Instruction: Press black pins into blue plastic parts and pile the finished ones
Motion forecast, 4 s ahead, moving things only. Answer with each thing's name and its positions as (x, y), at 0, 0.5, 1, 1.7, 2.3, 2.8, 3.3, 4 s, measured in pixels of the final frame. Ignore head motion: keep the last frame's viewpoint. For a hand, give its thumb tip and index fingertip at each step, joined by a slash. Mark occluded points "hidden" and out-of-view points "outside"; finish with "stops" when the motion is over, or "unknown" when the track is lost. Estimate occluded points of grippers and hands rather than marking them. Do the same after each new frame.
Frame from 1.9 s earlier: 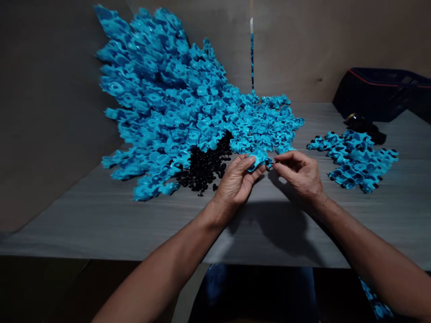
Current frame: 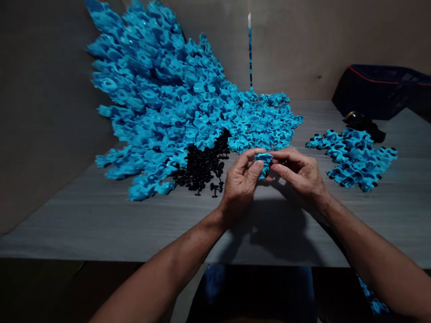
blue plastic part: (263, 164) (264, 168) (312, 139) hidden hidden hidden hidden hidden
left hand: (265, 161)/(265, 154) (269, 163)/(267, 157) (243, 145)/(246, 142) (261, 167)/(265, 165) (269, 163)/(261, 152) (276, 166)/(267, 155) (276, 168)/(272, 155) (273, 162)/(270, 155)
right hand: (271, 168)/(267, 159) (269, 168)/(271, 165) (316, 139)/(312, 133) (270, 166)/(270, 170) (276, 164)/(278, 173) (278, 165)/(280, 176) (278, 166)/(281, 177) (275, 163)/(275, 155)

